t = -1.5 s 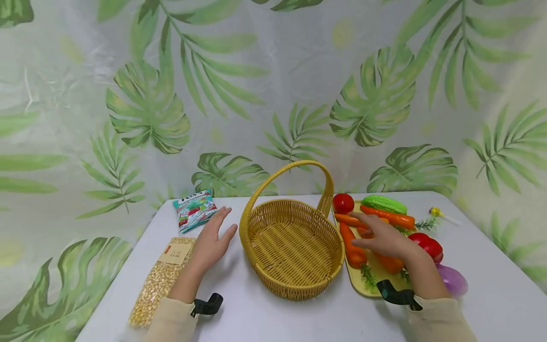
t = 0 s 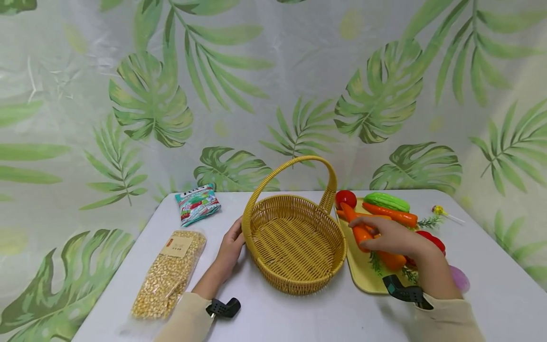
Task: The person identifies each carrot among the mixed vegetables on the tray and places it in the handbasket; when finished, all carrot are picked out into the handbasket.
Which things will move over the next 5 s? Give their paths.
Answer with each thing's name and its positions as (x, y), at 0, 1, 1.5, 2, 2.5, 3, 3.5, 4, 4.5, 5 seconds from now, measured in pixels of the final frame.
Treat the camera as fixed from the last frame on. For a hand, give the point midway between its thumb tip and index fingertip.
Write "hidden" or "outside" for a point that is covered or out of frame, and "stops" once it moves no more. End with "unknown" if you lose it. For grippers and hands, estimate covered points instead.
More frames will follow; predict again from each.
orange carrot with green leaves: (360, 230) (344, 235) (323, 229) (301, 227) (289, 241) (286, 251) stops
right hand: (356, 235) (346, 241) (327, 233) (303, 233) (292, 250) (291, 257) (290, 254) (291, 248) (306, 232) (334, 210)

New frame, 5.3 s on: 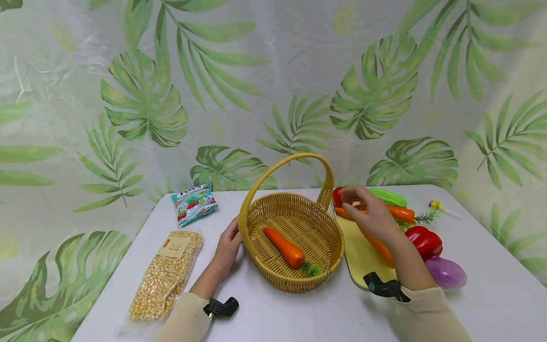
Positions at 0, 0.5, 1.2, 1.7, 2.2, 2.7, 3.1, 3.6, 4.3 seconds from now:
orange carrot with green leaves: (348, 213) (348, 213) (348, 213) (348, 213) (361, 215) (359, 217) (361, 214) (361, 210) (357, 207)
right hand: (342, 198) (350, 199) (359, 207) (365, 212) (370, 214) (368, 219) (370, 212) (370, 205) (370, 202)

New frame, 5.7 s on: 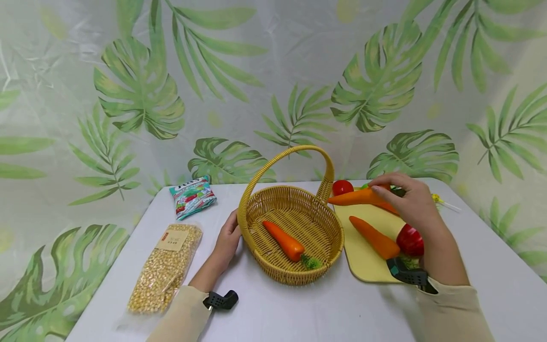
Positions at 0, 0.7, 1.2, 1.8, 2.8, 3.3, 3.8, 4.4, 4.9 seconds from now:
orange carrot with green leaves: (359, 198) (327, 218) (316, 220) (303, 227) (284, 237) stops
right hand: (372, 187) (338, 207) (328, 216) (316, 226) (298, 241) (297, 245) (298, 239) (300, 228) (319, 212)

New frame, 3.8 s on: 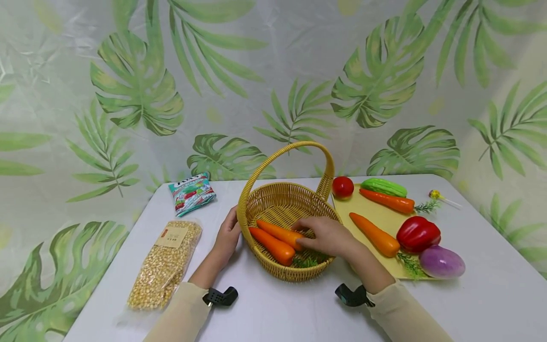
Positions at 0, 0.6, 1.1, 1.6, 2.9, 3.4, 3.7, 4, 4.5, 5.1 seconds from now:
right hand: (298, 236) (299, 225) (319, 209) (329, 209) (345, 216) (351, 216) (354, 216) (359, 216) (363, 220) (361, 225)

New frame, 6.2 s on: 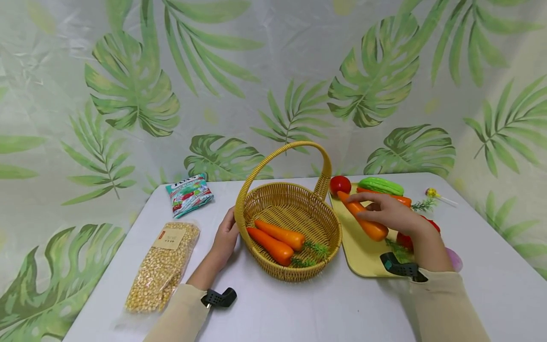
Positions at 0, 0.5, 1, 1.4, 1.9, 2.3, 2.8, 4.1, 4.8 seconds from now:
orange carrot with green leaves: (363, 217) (351, 215) (347, 215) (347, 214) (337, 215) (326, 210) (309, 208) (292, 225) (292, 225)
right hand: (353, 209) (344, 208) (345, 214) (346, 213) (339, 217) (329, 215) (314, 217) (301, 224) (299, 225)

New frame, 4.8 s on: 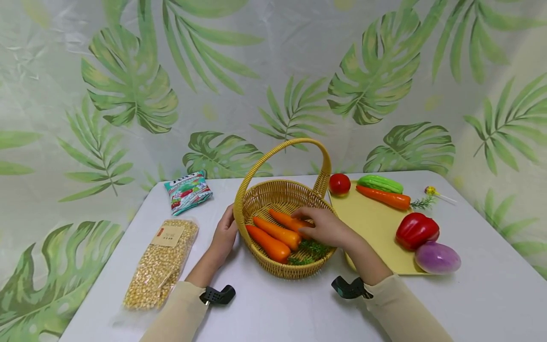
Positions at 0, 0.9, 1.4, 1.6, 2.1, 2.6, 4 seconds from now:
right hand: (298, 223) (305, 209) (322, 197) (327, 195) (342, 192) (367, 184) (389, 197)

